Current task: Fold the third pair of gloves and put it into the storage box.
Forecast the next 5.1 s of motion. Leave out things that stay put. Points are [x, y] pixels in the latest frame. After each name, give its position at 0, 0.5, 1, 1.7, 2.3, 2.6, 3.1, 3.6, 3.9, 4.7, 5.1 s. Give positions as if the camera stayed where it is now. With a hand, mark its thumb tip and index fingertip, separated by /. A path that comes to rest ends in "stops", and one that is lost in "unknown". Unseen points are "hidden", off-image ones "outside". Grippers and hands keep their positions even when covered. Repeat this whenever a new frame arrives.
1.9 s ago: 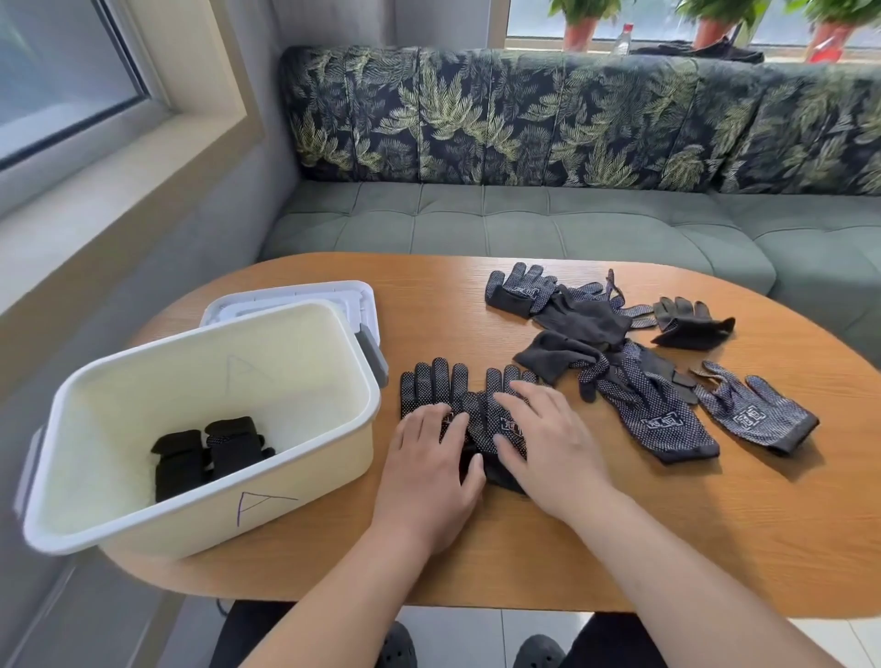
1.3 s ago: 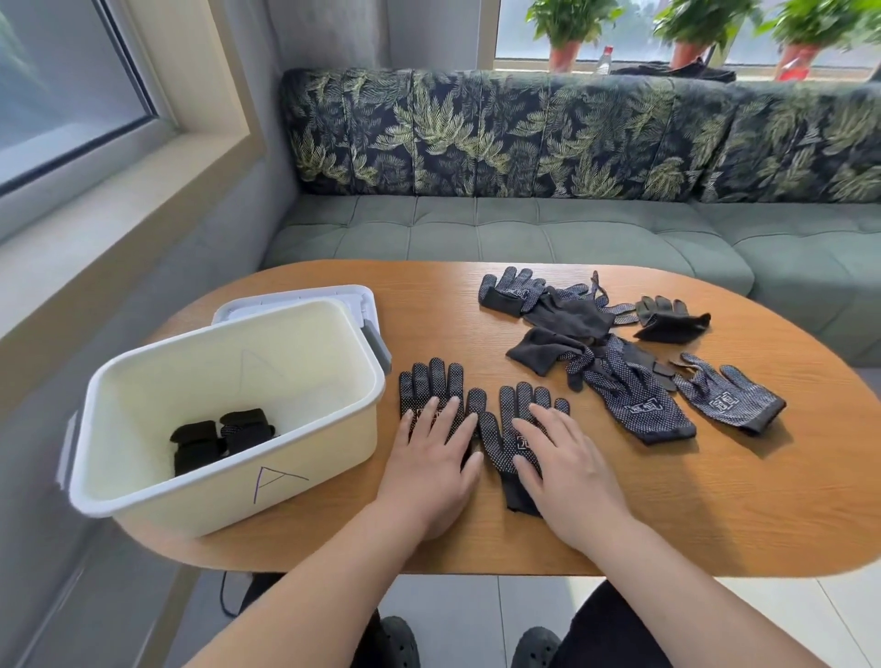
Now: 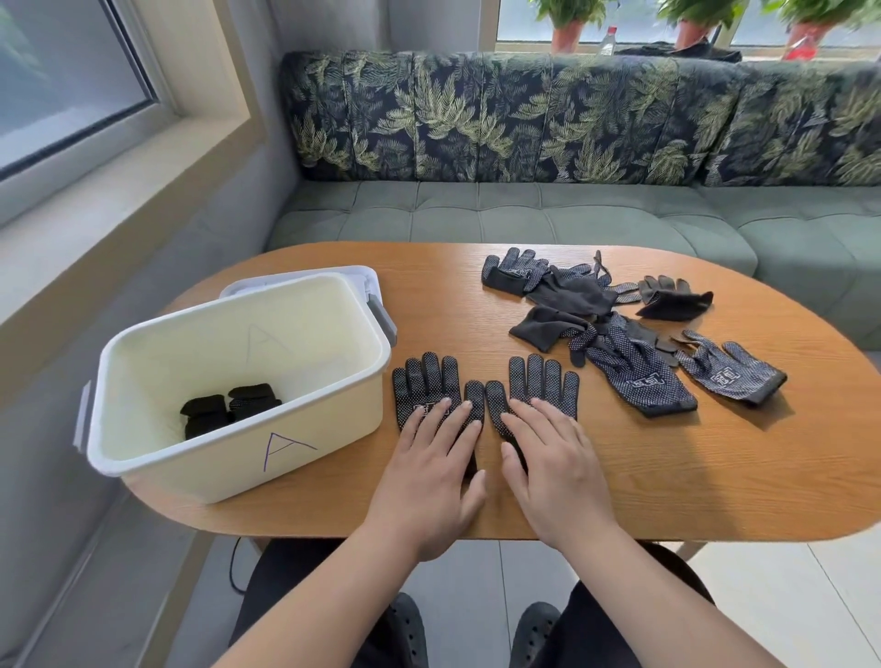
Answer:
black dotted work glove: [428, 388] [436, 404] [432, 392] [561, 441] [549, 438] [533, 393] [491, 387] [490, 399] stops
black dotted work glove: [535, 390] [535, 390] [535, 390] [535, 390] [535, 390] [535, 390] [480, 421] [482, 422] stops
left hand: [484, 469]/[478, 420] [471, 485]/[463, 467] [444, 418]/[446, 416] [509, 451]/[494, 405] [478, 476]/[470, 441] [477, 478]/[470, 445] [479, 482]/[470, 445] [476, 478]/[471, 456] [476, 481]/[472, 461] [475, 483]/[471, 461] [470, 478]/[466, 467]
right hand: [510, 444]/[507, 419] [520, 448]/[515, 449] [507, 445]/[506, 434] [608, 410]/[605, 422] [582, 404]/[585, 383] [554, 348]/[555, 332] [500, 441]/[491, 428] [511, 446]/[501, 433] [512, 458]/[504, 445] [505, 463]/[499, 451] [504, 467]/[498, 456]

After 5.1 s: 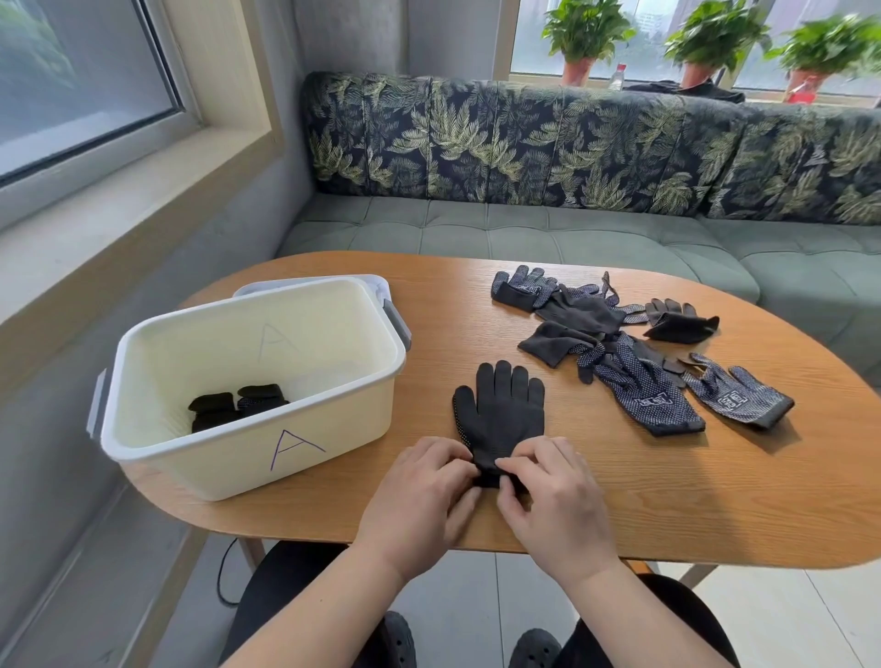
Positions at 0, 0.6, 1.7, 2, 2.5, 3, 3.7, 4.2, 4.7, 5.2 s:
black dotted work glove: [500, 416] [499, 398] [496, 434] [496, 434] [496, 434] [499, 430] [497, 432] [495, 441] stops
black dotted work glove: [498, 428] [496, 402] [496, 441] [496, 441] [496, 441] [499, 438] [497, 440] stops
left hand: [477, 488]/[473, 477] [476, 485]/[481, 472] [480, 475]/[466, 415] [491, 477]/[468, 418] [490, 482]/[480, 428] [486, 494]/[477, 479] [484, 490]/[478, 471] [475, 479]/[466, 465] [471, 474]/[474, 462] [478, 482]/[473, 461]
right hand: [511, 478]/[506, 467] [486, 436]/[482, 418] [465, 418]/[479, 377] [507, 439]/[522, 395] [517, 461]/[524, 419] [510, 495]/[514, 483] [521, 482]/[521, 474] [515, 484]/[518, 455] [523, 481]/[521, 472] [514, 493]/[514, 467]

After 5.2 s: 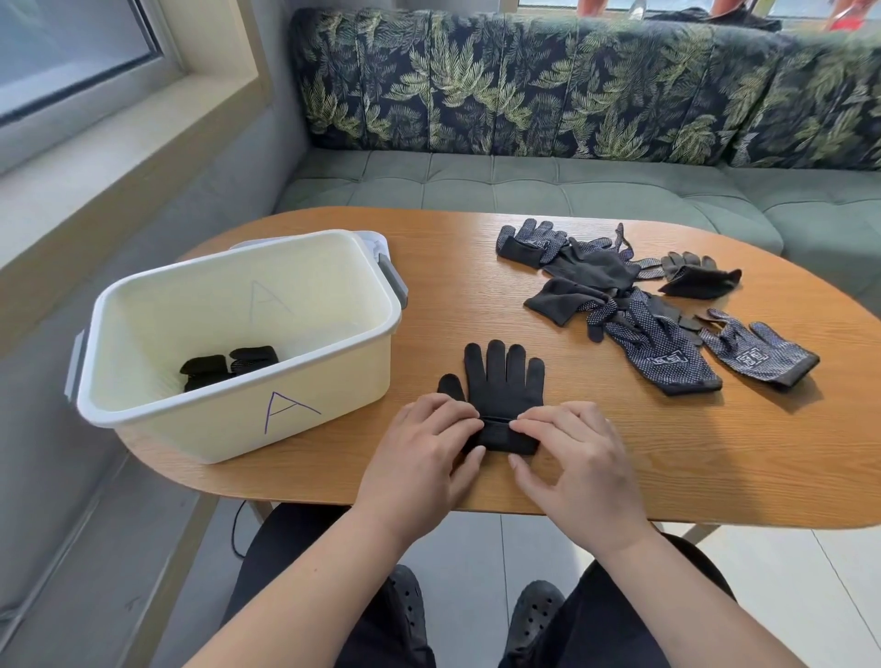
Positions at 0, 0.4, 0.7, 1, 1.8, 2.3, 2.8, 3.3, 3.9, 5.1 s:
black dotted work glove: [500, 401] [500, 402] [499, 413] [500, 411] [504, 405] [504, 407] [503, 426] [518, 417] [506, 407] [503, 405]
black dotted work glove: [500, 408] [500, 407] [499, 417] [500, 415] [504, 409] [504, 411] [503, 426] [518, 417] [506, 407] [503, 405]
left hand: [480, 444]/[476, 423] [476, 441]/[476, 419] [471, 437]/[472, 411] [471, 429]/[472, 400] [498, 455]/[495, 401] [489, 446]/[488, 402] [472, 428]/[476, 398] [493, 456]/[491, 406] [499, 458]/[483, 390] [501, 452]/[490, 392]
right hand: [518, 455]/[518, 428] [523, 445]/[519, 422] [528, 442]/[525, 409] [536, 432]/[528, 405] [532, 436]/[526, 403] [525, 450]/[523, 412] [536, 441]/[530, 407] [548, 417]/[554, 395] [536, 440]/[522, 407] [526, 438]/[511, 395]

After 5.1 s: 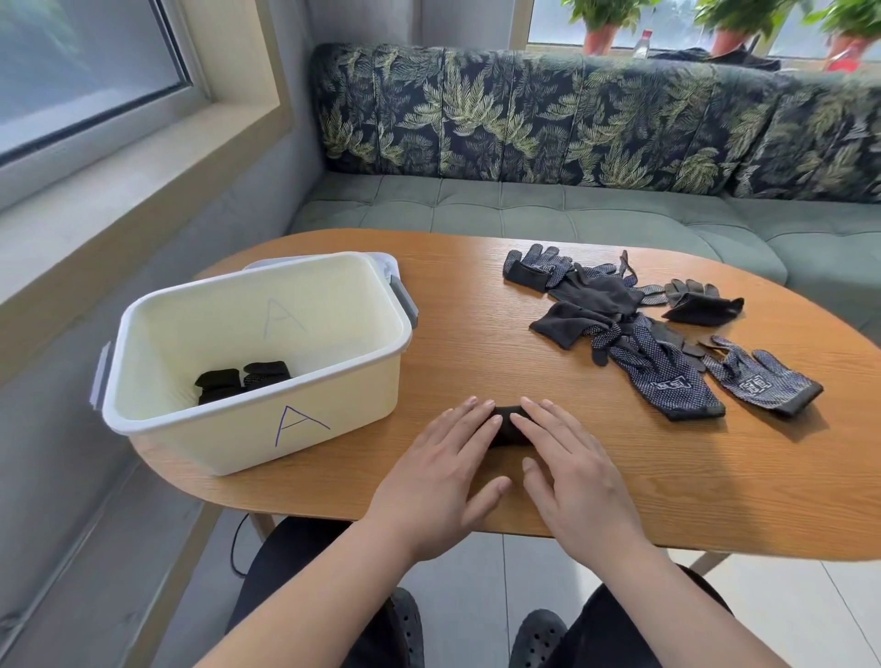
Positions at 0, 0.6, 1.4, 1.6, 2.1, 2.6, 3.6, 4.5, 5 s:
black dotted work glove: [508, 426] [510, 440] [514, 435] [514, 424] [484, 337] [346, 289] [308, 371] [308, 383] [303, 383]
black dotted work glove: [508, 426] [510, 440] [514, 435] [514, 424] [484, 337] [346, 289] [308, 371] [308, 383] [303, 383]
left hand: [506, 472]/[495, 412] [475, 439]/[469, 416] [511, 425]/[495, 413] [506, 416]/[490, 407] [471, 319]/[452, 313] [295, 263]/[301, 285] [236, 345]/[244, 342] [242, 353]/[237, 352] [218, 356]/[240, 347]
right hand: [530, 459]/[516, 415] [537, 444]/[528, 428] [537, 443]/[535, 423] [556, 415]/[548, 407] [490, 324]/[487, 294] [333, 270]/[329, 258] [315, 374]/[309, 364] [315, 386]/[303, 357] [311, 381]/[304, 362]

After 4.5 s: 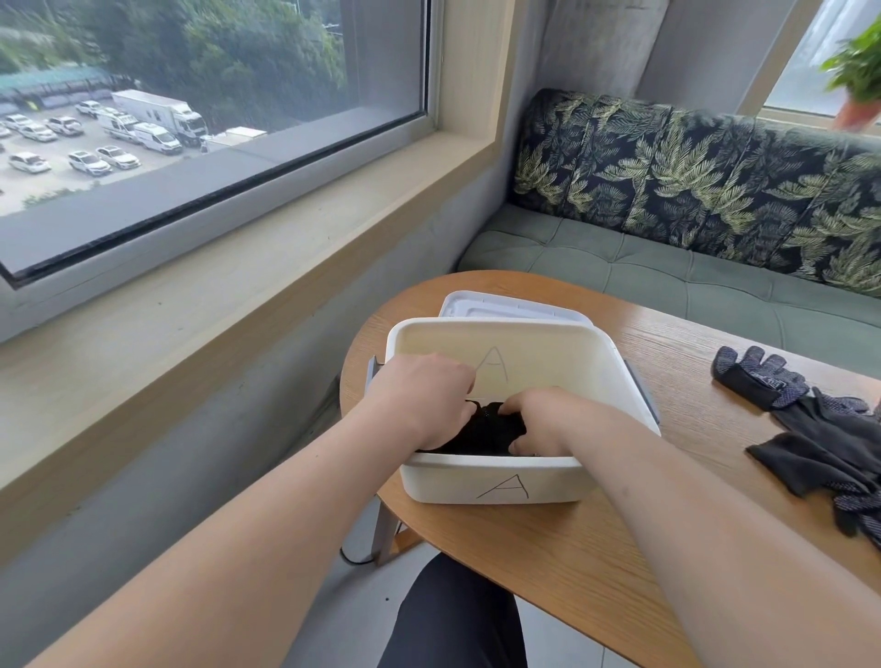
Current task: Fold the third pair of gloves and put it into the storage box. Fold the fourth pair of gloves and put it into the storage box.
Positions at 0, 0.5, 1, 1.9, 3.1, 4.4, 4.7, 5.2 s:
black dotted work glove: [808, 466] [808, 466] [808, 466] [808, 466] [808, 466] [701, 440] [675, 455] [675, 455]
left hand: [469, 395]/[459, 389] [446, 390]/[460, 384] [463, 374]/[476, 374] [685, 403]/[684, 379] [732, 531]/[718, 474] [709, 522]/[702, 469] [712, 525]/[699, 482] [718, 528]/[707, 477]
right hand: [515, 443]/[500, 405] [512, 436]/[501, 411] [532, 417]/[518, 404] [734, 410]/[700, 400] [758, 505]/[782, 479] [726, 497]/[711, 495] [771, 483]/[763, 476] [734, 415]/[739, 393]

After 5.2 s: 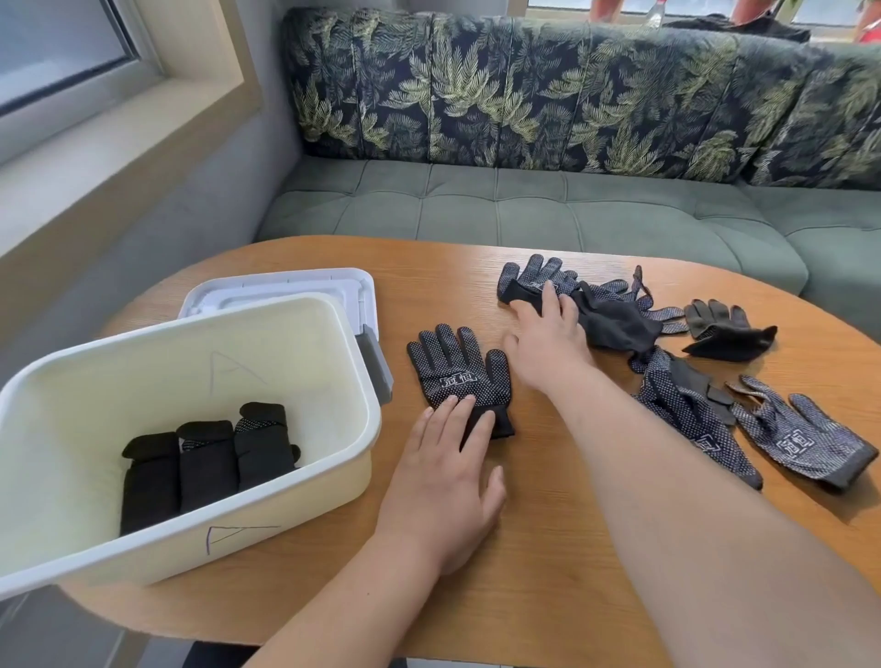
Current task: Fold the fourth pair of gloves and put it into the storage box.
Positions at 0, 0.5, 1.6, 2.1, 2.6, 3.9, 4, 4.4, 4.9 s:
black dotted work glove: [461, 379] [461, 379] [461, 379] [461, 379] [461, 379] [461, 379] [461, 379] [438, 432] [446, 444]
black dotted work glove: [533, 281] [525, 305] [568, 448] stops
left hand: [496, 465]/[486, 412] [495, 466]/[481, 413] [499, 509]/[488, 471] [497, 457]/[478, 400] [500, 455]/[479, 395] [480, 557]/[476, 506] [478, 554]/[474, 500] [461, 536]/[465, 519] [489, 505]/[493, 505]
right hand: [512, 335]/[516, 310] [514, 348]/[510, 348] [544, 503]/[563, 519] [524, 453]/[542, 405] [525, 443]/[544, 396] [533, 536]/[527, 510] [530, 539]/[524, 509] [531, 542]/[525, 517] [493, 575]/[517, 504]

